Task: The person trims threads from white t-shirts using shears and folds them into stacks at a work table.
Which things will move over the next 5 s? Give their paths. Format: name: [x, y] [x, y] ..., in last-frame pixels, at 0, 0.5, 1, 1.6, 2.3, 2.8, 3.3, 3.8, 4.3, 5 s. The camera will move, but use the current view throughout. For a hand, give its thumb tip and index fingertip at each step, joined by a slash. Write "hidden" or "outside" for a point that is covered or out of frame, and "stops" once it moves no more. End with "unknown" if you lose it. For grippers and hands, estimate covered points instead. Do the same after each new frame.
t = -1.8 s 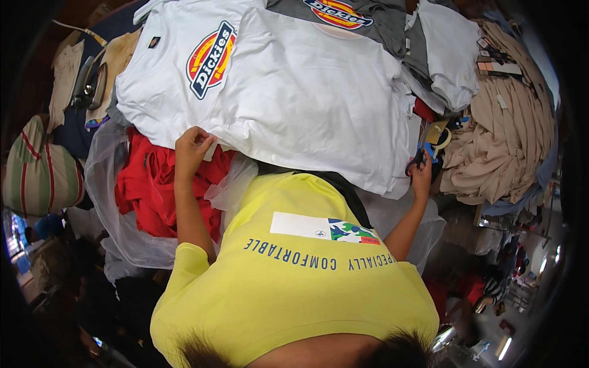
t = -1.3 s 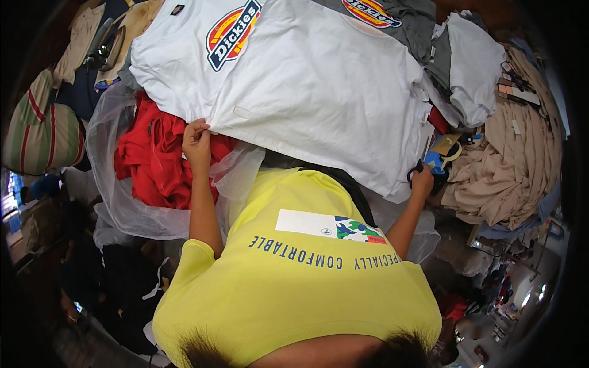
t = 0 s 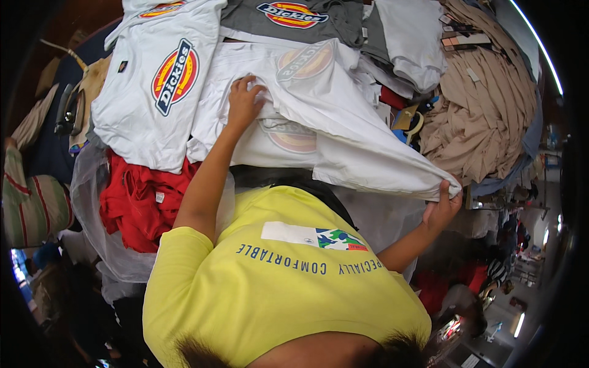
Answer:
white Dickies t-shirt: [327, 110] [331, 116] [318, 115] [346, 108] [404, 107] [329, 107] [302, 101] [295, 90] [299, 80] [286, 99]
left hand: [260, 102]/[265, 89] [274, 124]/[286, 118] [245, 129]/[243, 118] [267, 20]/[265, 8] unknown
right hand: [445, 182]/[448, 176] [442, 167]/[443, 161] [413, 210]/[411, 214] [454, 153]/[458, 148] [502, 177]/[516, 163] [388, 156]/[388, 150] [350, 157]/[344, 150] [298, 177]/[282, 158] [332, 75]/[328, 54] [309, 146]/[306, 126]

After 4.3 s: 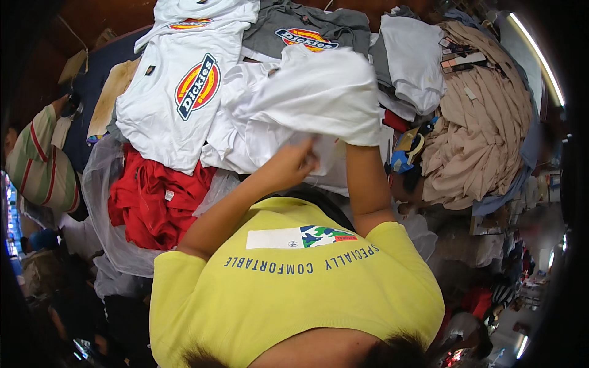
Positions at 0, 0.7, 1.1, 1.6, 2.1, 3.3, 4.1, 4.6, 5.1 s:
white Dickies t-shirt: [308, 97] [296, 115] [320, 148] [314, 80] [290, 97] [299, 97] [303, 81] [306, 66] hidden
left hand: [306, 154]/[307, 141] [265, 106]/[257, 90] [211, 104]/[163, 72] [169, 133]/[193, 110] outside [235, 170]/[233, 160] unknown
right hand: [337, 94]/[336, 76] [315, 160]/[313, 143] [338, 205]/[324, 184] [399, 148]/[407, 90] [444, 54]/[441, 49] [402, 134]/[405, 134] unknown

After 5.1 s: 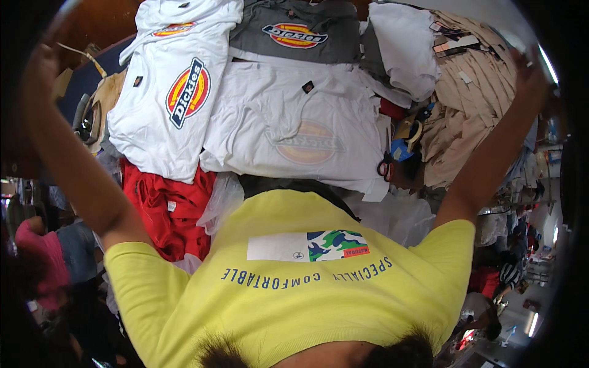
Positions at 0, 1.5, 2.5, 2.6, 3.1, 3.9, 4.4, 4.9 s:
white Dickies t-shirt: hidden [286, 122] [290, 117] [290, 114] [281, 114] [287, 137] [287, 127] [280, 131]
left hand: [61, 45]/[68, 23] [189, 158]/[180, 144] [197, 105]/[198, 106] [204, 97]/[201, 97] [202, 94]/[197, 86] [193, 210]/[198, 201] [213, 129]/[205, 120] [195, 142]/[189, 134]
right hand: [529, 59]/[519, 47] [383, 162]/[385, 158] [385, 141]/[381, 134] [385, 128]/[382, 128] [360, 116]/[365, 116] [357, 214]/[358, 208] [350, 132]/[355, 127] [338, 154]/[335, 156]

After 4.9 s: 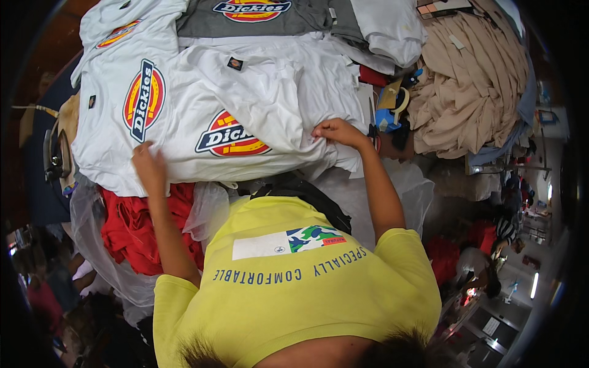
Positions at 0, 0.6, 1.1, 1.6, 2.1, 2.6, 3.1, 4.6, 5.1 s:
white Dickies t-shirt: [248, 120] [248, 114] [244, 110] [214, 128] [228, 216] [235, 213] [252, 180] [273, 178] [279, 120]
left hand: [162, 151]/[153, 144] [190, 136]/[186, 125] [179, 82]/[163, 75] [158, 166]/[153, 138] [206, 291]/[202, 281] [194, 286]/[195, 271] [193, 183]/[197, 169] [159, 210]/[163, 188] [195, 61]/[198, 63]
right hand: [318, 134]/[314, 136] [338, 78]/[338, 75] [310, 80]/[308, 96] [307, 70]/[319, 55] [296, 40]/[290, 41] [263, 99]/[265, 99] [335, 171]/[328, 159] [419, 188]/[396, 164] [347, 56]/[337, 63]

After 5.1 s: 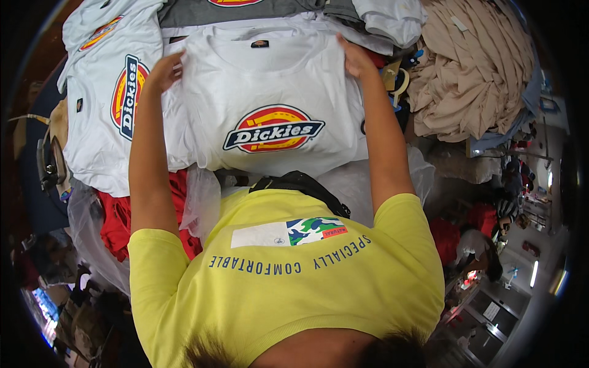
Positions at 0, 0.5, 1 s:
white Dickies t-shirt: [271, 106] [270, 104] [261, 112]
left hand: [180, 52]/[183, 54] [212, 168]/[204, 162] [158, 170]/[159, 167]
right hand: [341, 36]/[330, 43] [354, 143]/[355, 140] [345, 155]/[346, 139]

